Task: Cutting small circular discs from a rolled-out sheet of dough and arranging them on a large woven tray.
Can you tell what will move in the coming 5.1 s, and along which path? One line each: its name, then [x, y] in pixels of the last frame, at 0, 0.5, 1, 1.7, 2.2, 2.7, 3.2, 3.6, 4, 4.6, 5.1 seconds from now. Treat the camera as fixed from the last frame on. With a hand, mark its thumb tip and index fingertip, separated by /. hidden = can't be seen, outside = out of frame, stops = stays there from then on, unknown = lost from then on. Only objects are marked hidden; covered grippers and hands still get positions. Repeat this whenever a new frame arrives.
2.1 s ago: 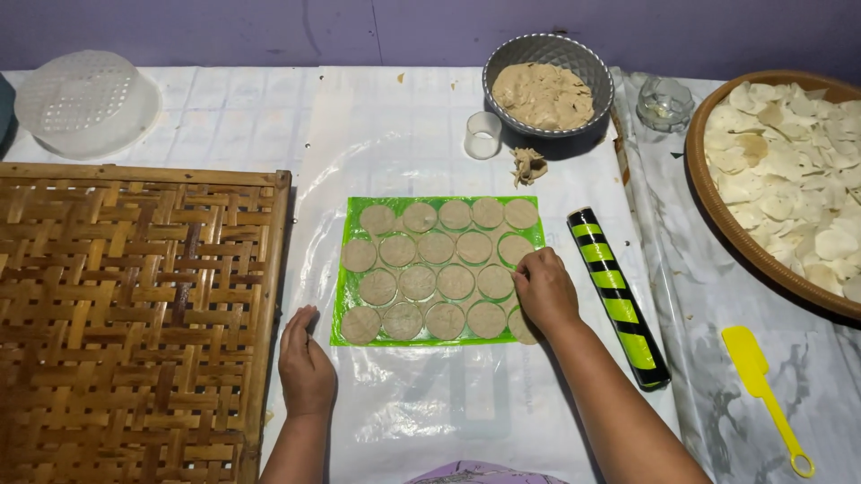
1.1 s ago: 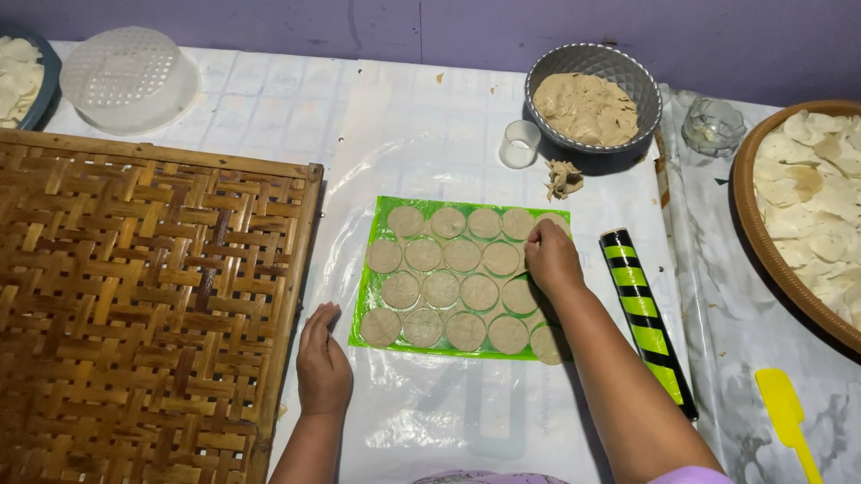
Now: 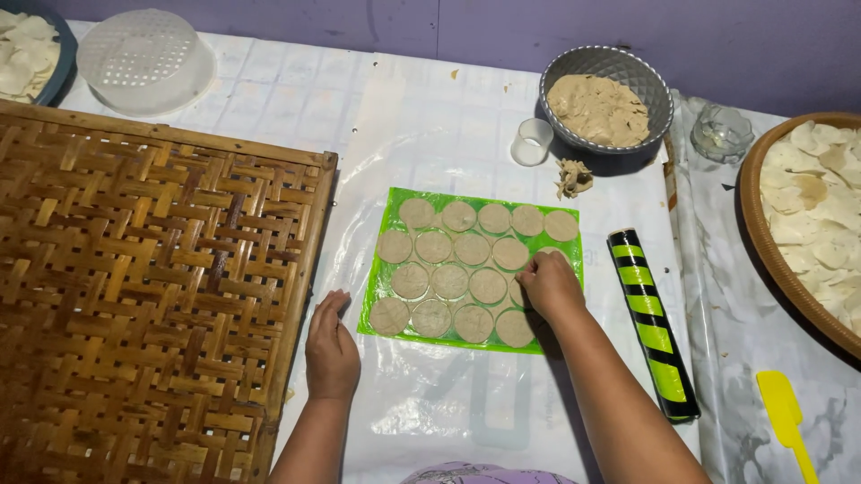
bunch of dough trimmings: hidden [516, 294] [511, 292] [502, 289] [506, 289] [511, 289] [515, 289] hidden hidden hidden [523, 273]
right hand: [520, 275]/[534, 276] [517, 291]/[515, 286] [506, 274]/[516, 272] [511, 293]/[502, 291] [500, 285]/[509, 276] [471, 271]/[477, 267] [524, 285]/[522, 283] [487, 291]/[490, 282] [483, 287]/[490, 280] [492, 307]/[488, 301] [526, 274]/[528, 274]

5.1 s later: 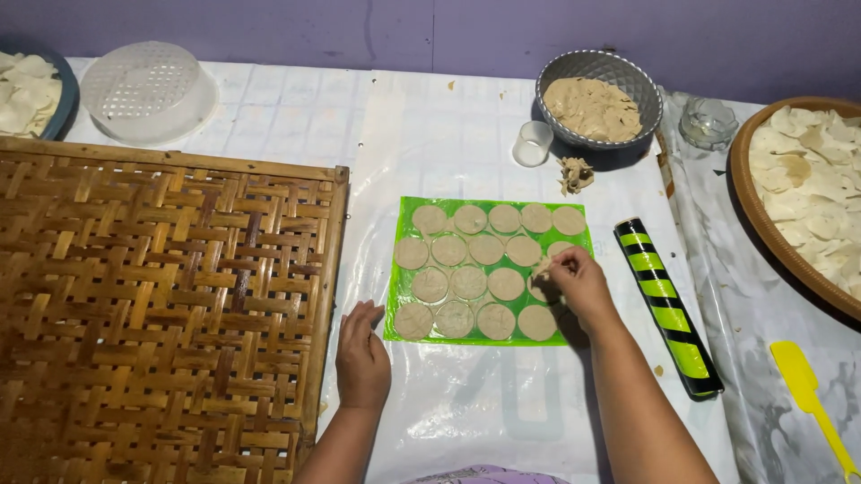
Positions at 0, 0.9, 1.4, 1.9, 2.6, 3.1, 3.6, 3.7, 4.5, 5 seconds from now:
bunch of dough trimmings: [543, 270] [515, 243] [501, 229] [464, 214] [456, 272] [443, 264] [430, 256] hidden hidden hidden
right hand: [546, 271]/[548, 270] [512, 238]/[511, 237] [502, 220]/[507, 217] [465, 215]/[471, 208] [452, 269]/[449, 258] [428, 240]/[434, 234] [432, 266]/[436, 255] [426, 265]/[433, 254] [451, 293]/[462, 286] [448, 296]/[452, 291]

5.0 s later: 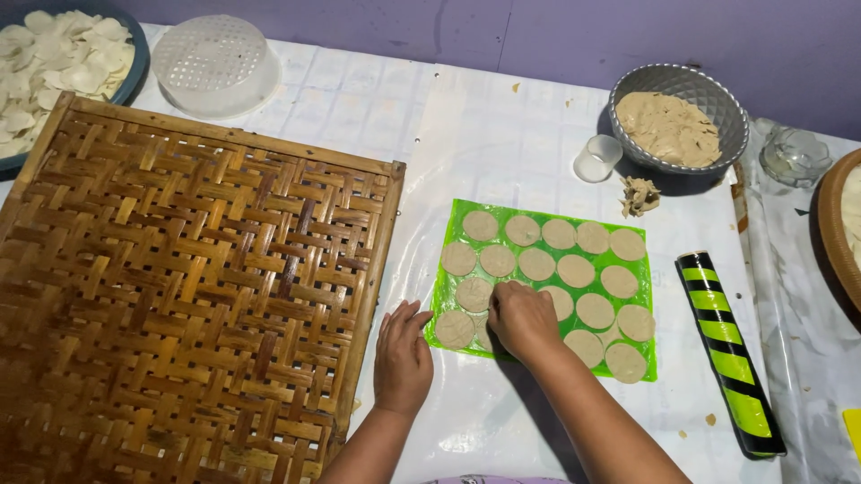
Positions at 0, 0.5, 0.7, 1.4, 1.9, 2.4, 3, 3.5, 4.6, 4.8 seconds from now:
bunch of dough trimmings: hidden hidden hidden hidden [598, 236] [628, 184] hidden hidden hidden hidden
right hand: [495, 309]/[500, 304] [503, 302]/[511, 300] [482, 321]/[494, 314] [507, 305]/[512, 301] [600, 234]/[603, 233] [638, 188]/[643, 186] [561, 296]/[572, 292] [570, 288]/[576, 287] [620, 223]/[613, 224] [649, 181]/[651, 171]

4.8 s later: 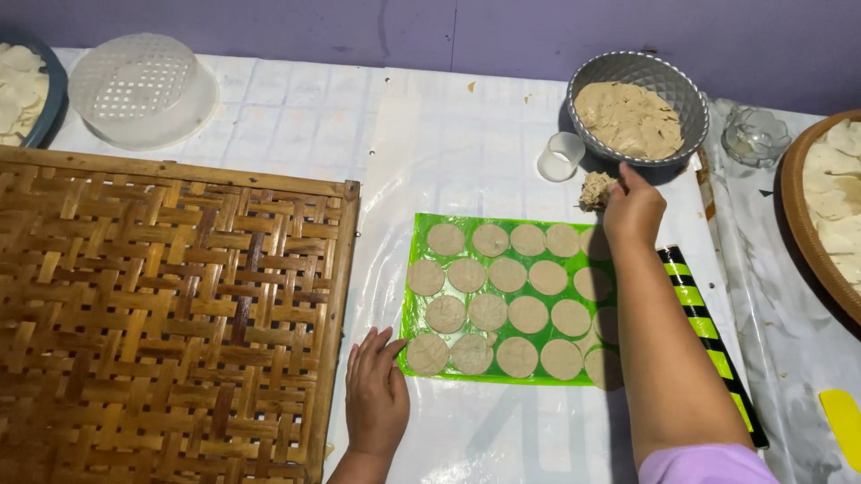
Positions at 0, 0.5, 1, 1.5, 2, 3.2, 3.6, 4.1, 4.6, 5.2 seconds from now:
yellow spatula: [846, 429] [846, 429] outside outside [750, 434] [596, 454] [531, 381] [546, 366] [646, 370] [642, 337]
round dough disc: [607, 324] [607, 324] [607, 324] [607, 324] [607, 324] [450, 357] [307, 217] [333, 205] [325, 207] [325, 207]
left hand: [392, 367]/[401, 341] [389, 367]/[400, 342] [394, 369]/[403, 346] [401, 367]/[404, 345] [404, 371]/[408, 351] [463, 363]/[461, 357] [312, 224]/[308, 213] [321, 199]/[321, 194] [305, 207]/[284, 185] [467, 335]/[464, 310]
right hand: [613, 184]/[615, 173] [607, 220]/[615, 200] [833, 444]/outside [808, 431]/[820, 402] [673, 400]/[659, 378] [563, 433]/[533, 398] [548, 396]/[519, 361] [574, 391]/[553, 367] [644, 382]/[636, 349] [628, 347]/[614, 319]

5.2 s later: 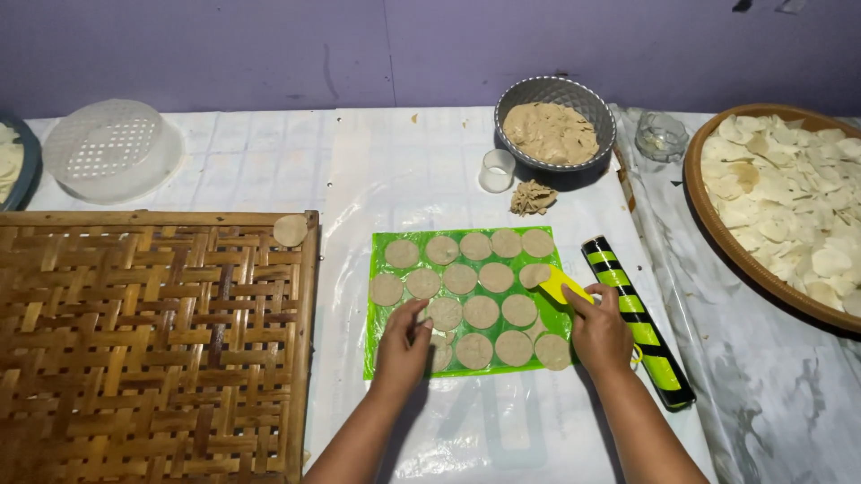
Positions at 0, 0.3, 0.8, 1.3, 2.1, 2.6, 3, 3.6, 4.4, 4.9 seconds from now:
yellow spatula: [572, 294] [524, 316] [481, 326] [503, 327] [574, 329] [574, 329] [567, 306] [517, 328] [529, 174] [580, 256]
round dough disc: [534, 276] [478, 303] [325, 280] [253, 229] stops
small dough scrap: [535, 329] [535, 329] [535, 329] [535, 329] [535, 329] [529, 326] [511, 332] hidden hidden hidden
left hand: [429, 323]/[425, 302] [433, 302]/[461, 314] [325, 279]/[326, 275] [236, 220]/[235, 217] [296, 251]/[275, 228] [418, 365]/[417, 337] [428, 377]/[429, 349] stops
right hand: [579, 316]/[563, 293] [538, 337]/[515, 311] [495, 360]/[466, 324] [524, 353]/[497, 325] [576, 350]/[566, 327] [580, 347]/[563, 331] [572, 323]/[561, 303] [521, 336]/[517, 318] [533, 184]/[528, 172] [568, 263]/[569, 248]

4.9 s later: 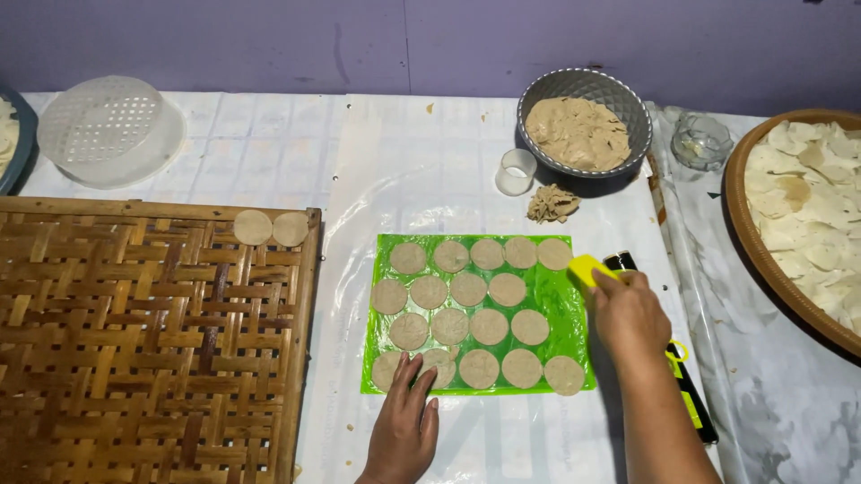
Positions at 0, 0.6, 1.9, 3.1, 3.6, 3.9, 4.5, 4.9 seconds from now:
yellow spatula: [605, 284] [591, 278] [466, 337] [498, 340] [536, 330] [562, 293] [554, 265] [449, 307]
round dough disc: [554, 254] [559, 254] [260, 297] [222, 226] [211, 222] [210, 231] stops
round dough disc: [521, 253] [521, 253] [521, 253] [521, 253] [521, 253] [521, 253] [522, 248] [412, 300]
left hand: [433, 402]/[432, 371] [430, 403]/[430, 371] [246, 296]/[246, 286] [210, 221]/[199, 212] [228, 235]/[203, 217] [370, 345]/[371, 319] [405, 365]/[406, 339] [364, 308]/[404, 312]
right hand: [591, 290]/[593, 273] [577, 288]/[580, 274] [461, 358]/[455, 340] [503, 362]/[494, 344] [530, 346]/[528, 325] [549, 304]/[549, 288] [544, 280]/[543, 264] [456, 332]/[440, 310]

